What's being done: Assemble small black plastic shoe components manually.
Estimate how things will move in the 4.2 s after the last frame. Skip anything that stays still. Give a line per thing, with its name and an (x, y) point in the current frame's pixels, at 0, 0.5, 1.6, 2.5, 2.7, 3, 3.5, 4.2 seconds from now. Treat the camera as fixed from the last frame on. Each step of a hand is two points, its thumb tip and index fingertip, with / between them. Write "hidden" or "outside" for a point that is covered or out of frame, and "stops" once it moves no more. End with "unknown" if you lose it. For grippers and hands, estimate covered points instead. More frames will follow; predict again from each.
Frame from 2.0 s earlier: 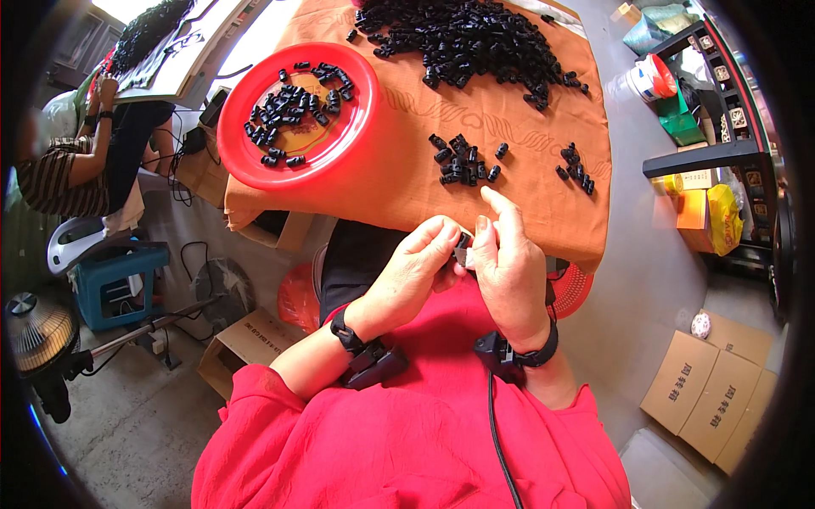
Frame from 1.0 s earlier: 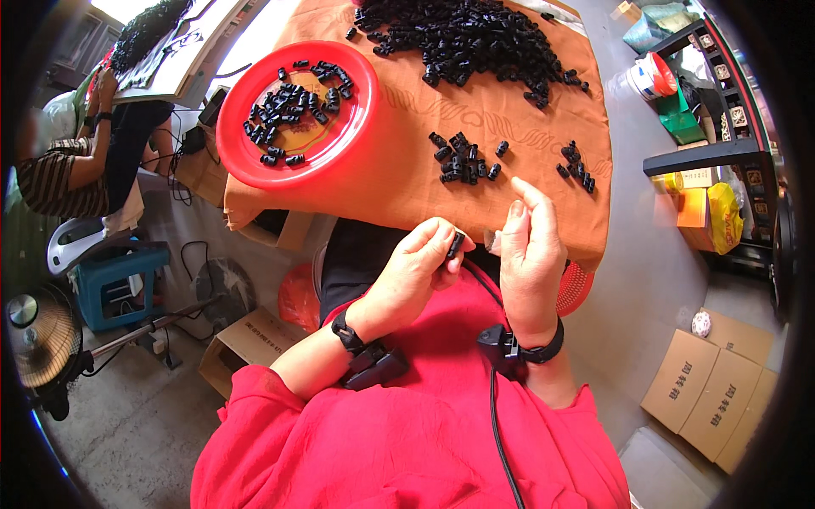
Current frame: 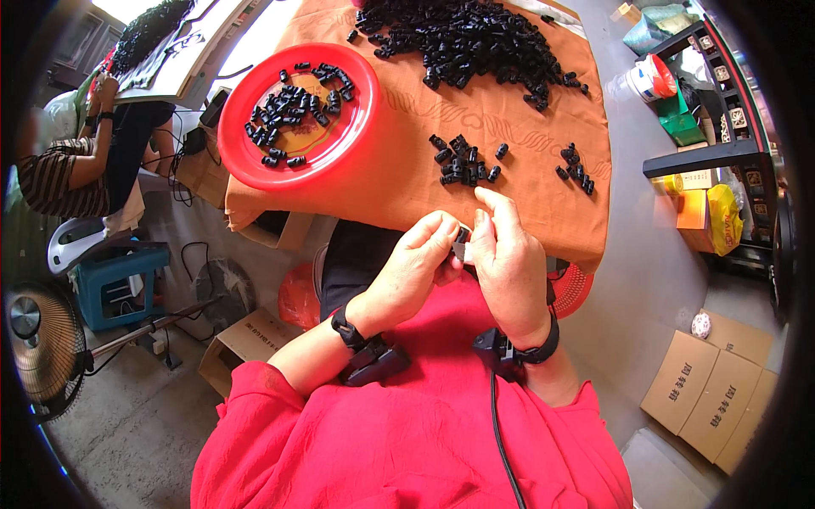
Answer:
small flat metal blade: (463, 253) (474, 218) (461, 213) (460, 220) (460, 220) (458, 223) (490, 214) (507, 219)
small black plastic shoe component: (461, 237) (471, 200) (457, 199) (457, 203) (457, 203) (456, 207) (455, 208) hidden
left hand: (449, 222)/(460, 238) (460, 186)/(471, 200) (445, 187)/(456, 200) (446, 192)/(454, 205) (445, 192)/(454, 205) (441, 191)/(453, 208) (445, 188)/(462, 206) (364, 124)/(361, 100)
right hand: (479, 220)/(483, 196) (490, 183)/(492, 162) (478, 179)/(480, 162) (473, 186)/(473, 172) (473, 187)/(472, 172) (471, 189)/(469, 174) (503, 180)/(498, 164) (520, 190)/(512, 184)

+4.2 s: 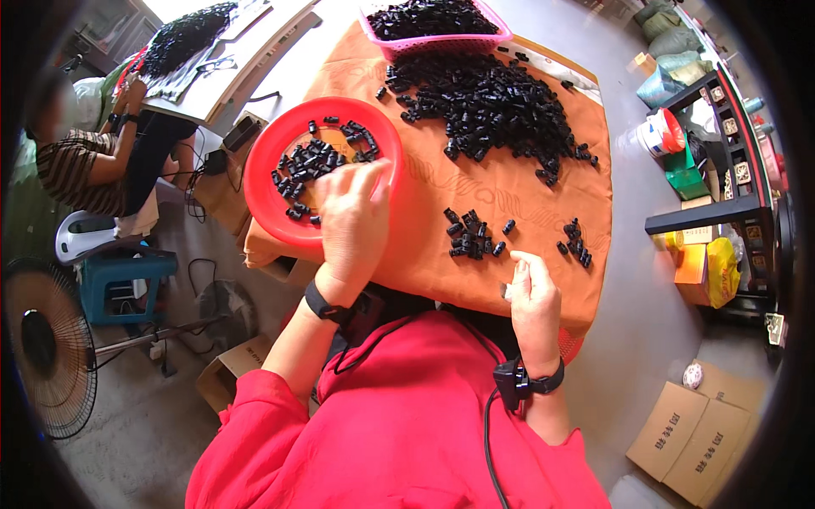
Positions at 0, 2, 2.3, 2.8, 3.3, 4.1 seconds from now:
small flat metal blade: (507, 291) (474, 329) (472, 329) (471, 334) (477, 305) (471, 305)
small black plastic shoe component: (455, 229) (470, 288) stops
left hand: (386, 191)/(386, 169) (460, 271)/(477, 275) (467, 274)/(481, 283) (465, 273)/(479, 286) (466, 275)/(477, 291) (466, 275)/(474, 291)
right hand: (522, 266)/(515, 259) (475, 294)/(477, 271) (476, 295)/(478, 276) (466, 307)/(477, 275) (490, 279)/(492, 260) (487, 279)/(489, 258)

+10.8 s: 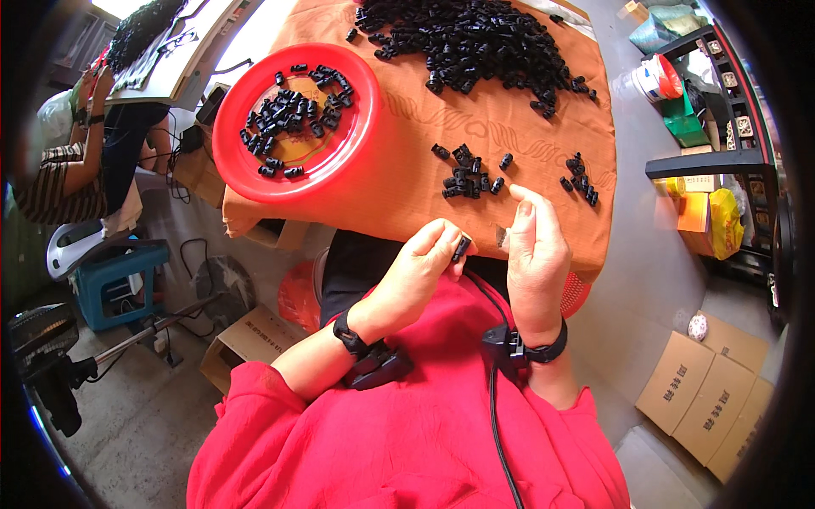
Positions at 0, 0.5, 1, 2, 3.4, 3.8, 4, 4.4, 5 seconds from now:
small flat metal blade: (503, 238) (466, 259) (464, 259) (472, 267) (491, 254) (492, 253) (489, 257) (483, 285) (485, 304)
small black plastic shoe component: (441, 151) (441, 151) (441, 151) (441, 151) hidden (438, 155) (466, 202) (476, 249) (473, 272)
left hand: (458, 231)/(468, 249) (456, 229)/(463, 249) (456, 231)/(461, 248) (451, 225)/(462, 246) (429, 150)/(437, 152) (442, 164)/(431, 152) (460, 201)/(457, 210) (462, 244)/(471, 246) (463, 262)/(469, 270)
right hand: (511, 213)/(512, 194) (480, 231)/(478, 217) (478, 228)/(474, 217) (475, 233)/(473, 221) (497, 218)/(486, 218) (498, 219)/(488, 218) (498, 221)/(485, 214) (487, 248)/(482, 229) (485, 266)/(476, 256)

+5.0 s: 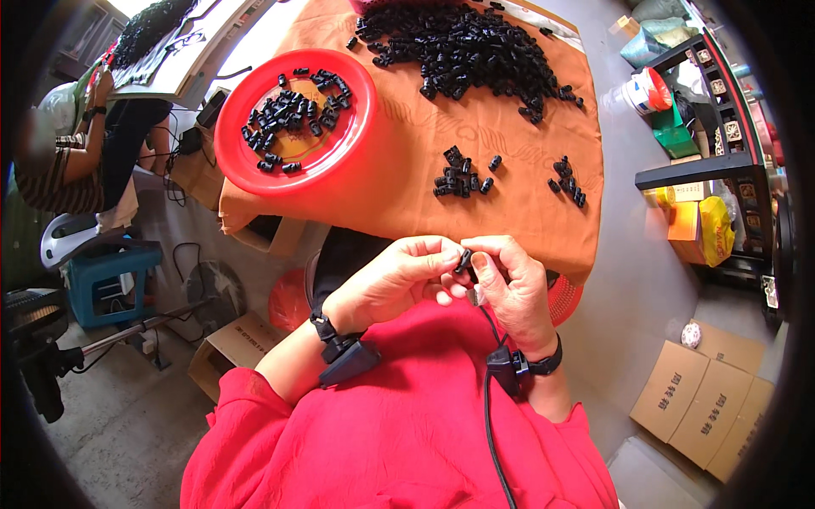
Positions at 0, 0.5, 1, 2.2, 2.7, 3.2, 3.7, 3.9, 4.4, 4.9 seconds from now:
small flat metal blade: (476, 295) (466, 317) (481, 301) (456, 287) (455, 287) (485, 272) (456, 286) (455, 286) (453, 284) (465, 280)
small black plastic shoe component: (463, 261) (456, 273) (456, 276) (454, 273) stops
left hand: (454, 253)/(460, 262) (448, 262)/(463, 269) (449, 261)/(462, 272) (442, 259)/(449, 274) (442, 259)/(448, 275) (443, 261)/(448, 272) (445, 258)/(450, 273) (443, 260)/(448, 275) (440, 257)/(446, 273) (445, 258)/(452, 270)
right hand: (476, 258)/(466, 248) (462, 285)/(459, 257) (480, 264)/(471, 247) (470, 256)/(469, 247) (467, 257)/(467, 247) (497, 243)/(496, 229) (468, 254)/(468, 245) (468, 254)/(468, 245) (467, 255)/(466, 244) (478, 246)/(476, 235)

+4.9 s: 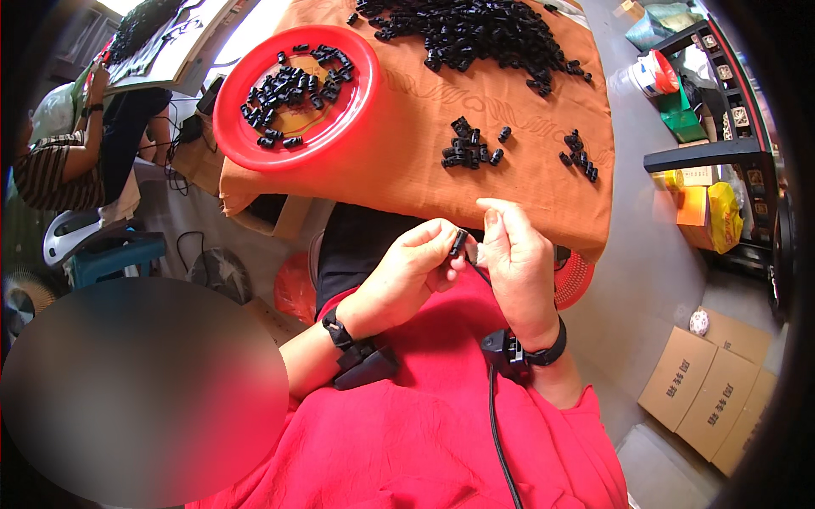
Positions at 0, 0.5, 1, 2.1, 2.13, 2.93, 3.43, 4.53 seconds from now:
small flat metal blade: (476, 253) (461, 274) (471, 284) (458, 303) (458, 302) (467, 286) (464, 284) (457, 257)
left hand: (455, 230)/(462, 243) (448, 228)/(452, 240) (443, 219)/(454, 230) (437, 223)/(453, 240) (438, 220)/(454, 239) (451, 232)/(461, 246) (448, 226)/(460, 242) (445, 224)/(453, 244)
right hand: (489, 217)/(486, 207) (462, 233)/(463, 230) (468, 244)/(465, 231) (452, 271)/(453, 224) (452, 268)/(453, 223) (465, 244)/(466, 237) (467, 240)/(464, 231) (472, 224)/(470, 200)

